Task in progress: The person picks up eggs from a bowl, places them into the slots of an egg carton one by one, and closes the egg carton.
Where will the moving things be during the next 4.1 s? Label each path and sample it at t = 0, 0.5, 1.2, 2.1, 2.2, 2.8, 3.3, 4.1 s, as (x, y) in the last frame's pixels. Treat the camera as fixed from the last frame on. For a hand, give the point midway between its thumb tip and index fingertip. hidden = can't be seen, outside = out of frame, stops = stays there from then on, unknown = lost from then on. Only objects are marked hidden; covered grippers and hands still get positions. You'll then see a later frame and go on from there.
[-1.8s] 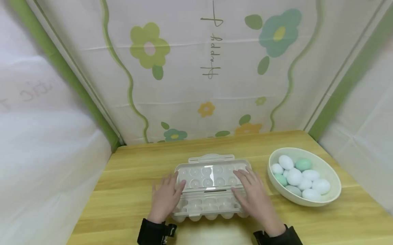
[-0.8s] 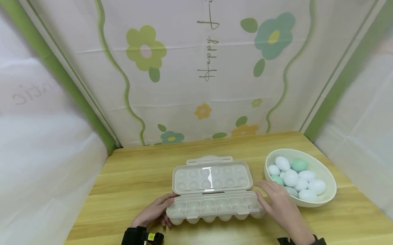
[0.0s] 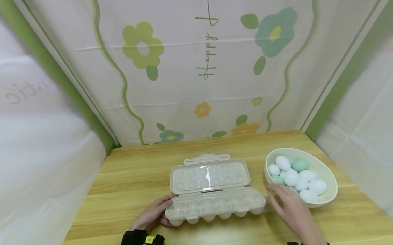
plastic egg carton with hinged lid: (212, 191) (211, 183) (212, 181) stops
left hand: (175, 202) (175, 196) (175, 193) (177, 194) (176, 195) (175, 197) stops
right hand: (269, 193) (270, 197) (276, 213) (275, 219) (275, 219) (274, 221) (273, 222) (296, 191)

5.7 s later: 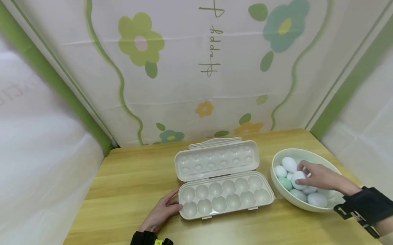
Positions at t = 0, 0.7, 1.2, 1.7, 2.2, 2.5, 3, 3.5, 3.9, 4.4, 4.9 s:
white egg: (299, 180) (296, 173) (255, 175) (219, 183) (193, 188) (188, 190) stops
right hand: (300, 180) (294, 173) (254, 177) (218, 185) (192, 191) (185, 192) (185, 195) (187, 191) (204, 189) (228, 183) (256, 174)

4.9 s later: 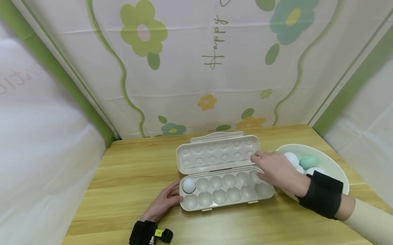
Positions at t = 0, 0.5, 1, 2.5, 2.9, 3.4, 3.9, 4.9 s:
white egg: (291, 160) (291, 160) (290, 160) (288, 156) (283, 155) (259, 159) (229, 170) (203, 186)
right hand: (257, 170) (282, 164) (291, 164) (289, 158) (282, 159) (260, 161) (229, 172) (203, 191)

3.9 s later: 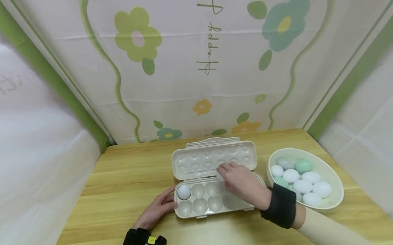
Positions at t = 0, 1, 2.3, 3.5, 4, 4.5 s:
white egg: (223, 175) (197, 191) stops
right hand: (224, 176) (197, 196) (214, 187) (273, 172) (284, 183) (282, 185)

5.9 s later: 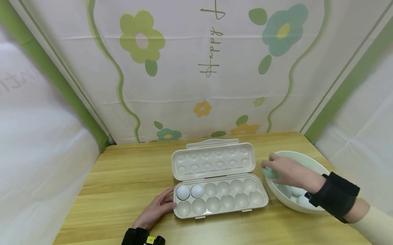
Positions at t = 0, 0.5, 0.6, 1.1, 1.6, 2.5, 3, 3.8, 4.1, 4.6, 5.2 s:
mint green egg: (271, 172) (236, 180) (230, 181) (211, 189) stops
white egg: (275, 173) (275, 173) (275, 173) (275, 173) (275, 173) (275, 173) (275, 173) (275, 174) (276, 175) (280, 170) (263, 170)
right hand: (271, 176) (237, 184) (230, 185) (212, 190) (209, 194) (255, 171) (277, 171) (275, 178) (275, 177) (280, 172) (264, 173)

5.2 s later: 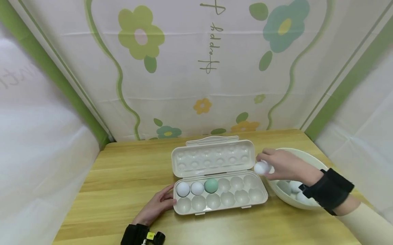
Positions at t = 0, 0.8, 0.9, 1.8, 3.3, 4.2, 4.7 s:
white egg: (263, 167) (229, 182) (226, 184) stops
white egg: (289, 175) (289, 175) (289, 175) (289, 175) (286, 175) (283, 171) (267, 167)
right hand: (263, 170) (230, 185) (227, 186) (225, 188) (287, 177) (282, 175) (265, 170)

